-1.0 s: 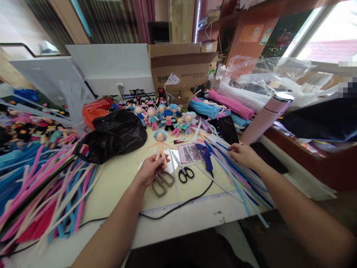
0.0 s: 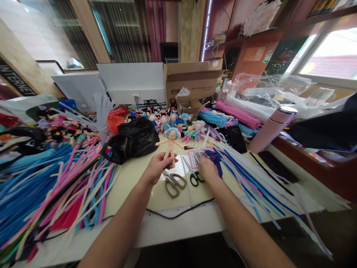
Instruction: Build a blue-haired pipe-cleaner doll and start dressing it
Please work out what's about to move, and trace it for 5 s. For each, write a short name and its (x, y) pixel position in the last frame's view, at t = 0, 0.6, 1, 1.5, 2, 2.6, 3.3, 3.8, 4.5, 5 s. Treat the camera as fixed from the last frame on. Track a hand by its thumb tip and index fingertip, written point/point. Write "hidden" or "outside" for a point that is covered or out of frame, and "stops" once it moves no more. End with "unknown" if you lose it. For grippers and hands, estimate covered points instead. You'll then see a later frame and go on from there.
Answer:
blue-haired pipe-cleaner doll: (171, 143) (168, 149) (170, 150) (172, 153) (169, 154) (170, 153) (170, 153) (170, 153) (170, 151) (164, 148)
long lilac pipe cleaner: hidden hidden hidden hidden hidden hidden hidden hidden (231, 138) (234, 154)
left hand: (175, 157)/(176, 157) (172, 161)/(173, 161) (175, 162)/(175, 162) (176, 165)/(175, 165) (174, 165)/(172, 165) (175, 164)/(173, 165) (174, 164)/(173, 164) (174, 164)/(174, 165) (173, 162)/(174, 163) (169, 160)/(171, 158)
right hand: (203, 166)/(200, 163) (201, 163)/(200, 160) (214, 213)/(206, 204) (244, 159)/(238, 158) (231, 157)/(229, 159) (225, 154)/(224, 155) (233, 145)/(229, 145) unknown

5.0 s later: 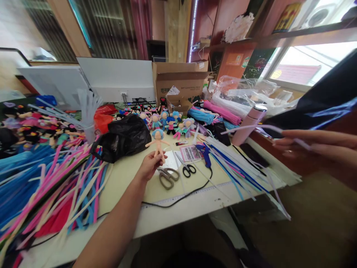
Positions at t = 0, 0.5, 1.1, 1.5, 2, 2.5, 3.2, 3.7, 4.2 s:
blue-haired pipe-cleaner doll: (158, 143) (159, 143) (164, 145) (167, 147) (169, 148) stops
long lilac pipe cleaner: (220, 144) (228, 188) (173, 153) (176, 152) (179, 154) (181, 154) (179, 154) (181, 151) (182, 152)
left hand: (164, 154)/(165, 153) (164, 155)/(166, 154) (167, 157)/(168, 157) (170, 158)/(170, 159) stops

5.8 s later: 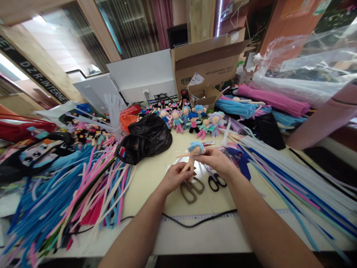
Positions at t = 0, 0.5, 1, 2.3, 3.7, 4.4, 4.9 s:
blue-haired pipe-cleaner doll: (192, 157) (191, 155) (190, 161) (181, 154) (184, 154) (186, 155) (181, 152)
long lilac pipe cleaner: (203, 165) (201, 164) (198, 165) (186, 152) (192, 154) (191, 153) (182, 152)
left hand: (194, 172)/(194, 171) (193, 172)/(193, 171) (188, 161)/(185, 158) (179, 153)/(177, 156) (183, 156)/(177, 163) (185, 157)/(182, 161) (180, 153)/(181, 154)
right hand: (192, 158)/(192, 158) (191, 156)/(193, 153) (190, 160)/(193, 154) (192, 154)/(192, 156) (189, 153)/(192, 154) (189, 153)/(190, 155) (188, 152)/(184, 150)

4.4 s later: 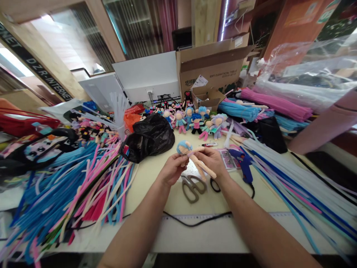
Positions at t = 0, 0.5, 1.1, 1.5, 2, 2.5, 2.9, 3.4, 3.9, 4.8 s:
blue-haired pipe-cleaner doll: (190, 155) (185, 151) (178, 151) (174, 149) (183, 155) (186, 156) (187, 158) stops
long lilac pipe cleaner: (195, 153) (186, 151) (177, 169) (179, 162) (182, 166) (184, 168) (183, 168) stops
left hand: (189, 156)/(185, 161) (184, 152)/(185, 153) (178, 153)/(179, 149) (172, 154)/(173, 151) (183, 157)/(182, 156) (185, 158)/(184, 157) (186, 159)/(186, 158) (187, 161)/(186, 159) stops
right hand: (193, 153)/(194, 155) (192, 152)/(188, 150) (184, 154)/(181, 151) (180, 160)/(179, 153) (186, 160)/(186, 157) (188, 157)/(189, 158) stops

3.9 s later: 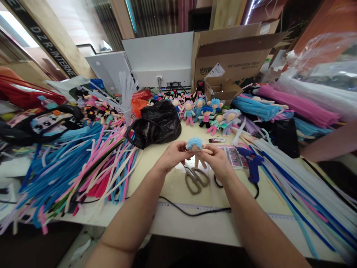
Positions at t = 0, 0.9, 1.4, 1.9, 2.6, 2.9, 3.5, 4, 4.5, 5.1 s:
blue-haired pipe-cleaner doll: (196, 151) (197, 151) (197, 152) (196, 151) (204, 148) (203, 148) (203, 149) (200, 149) (201, 148) (203, 144)
long lilac pipe cleaner: (188, 158) (187, 159) (182, 163) (185, 159) (178, 160) (172, 181) (175, 193) (153, 155) (157, 166) (158, 148)
right hand: (196, 151)/(199, 152) (196, 152)/(197, 151) (197, 153)/(197, 152) (197, 153)/(197, 154) (203, 149)/(201, 147) (202, 151)/(200, 147) (201, 151)/(199, 146) (199, 150)/(198, 146) (199, 149)/(197, 146) (203, 145)/(199, 146)

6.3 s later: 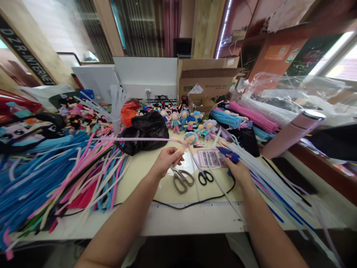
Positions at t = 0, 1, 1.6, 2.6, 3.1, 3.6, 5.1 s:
blue-haired pipe-cleaner doll: (188, 144) (183, 147) (183, 146) (183, 146) (178, 143) (183, 143) (187, 155)
long lilac pipe cleaner: (142, 139) (143, 141) (142, 146) (141, 144) (135, 145) (146, 146) (144, 156)
blue hot glue gun: hidden (203, 151) (203, 151) (202, 150) (212, 151) (228, 160) (233, 162)
left hand: (185, 151)/(181, 156) (180, 154)/(177, 159) (180, 155)/(177, 159) (180, 154)/(177, 159) (177, 150)/(175, 156) (182, 153)/(181, 157) (177, 154)/(173, 154)

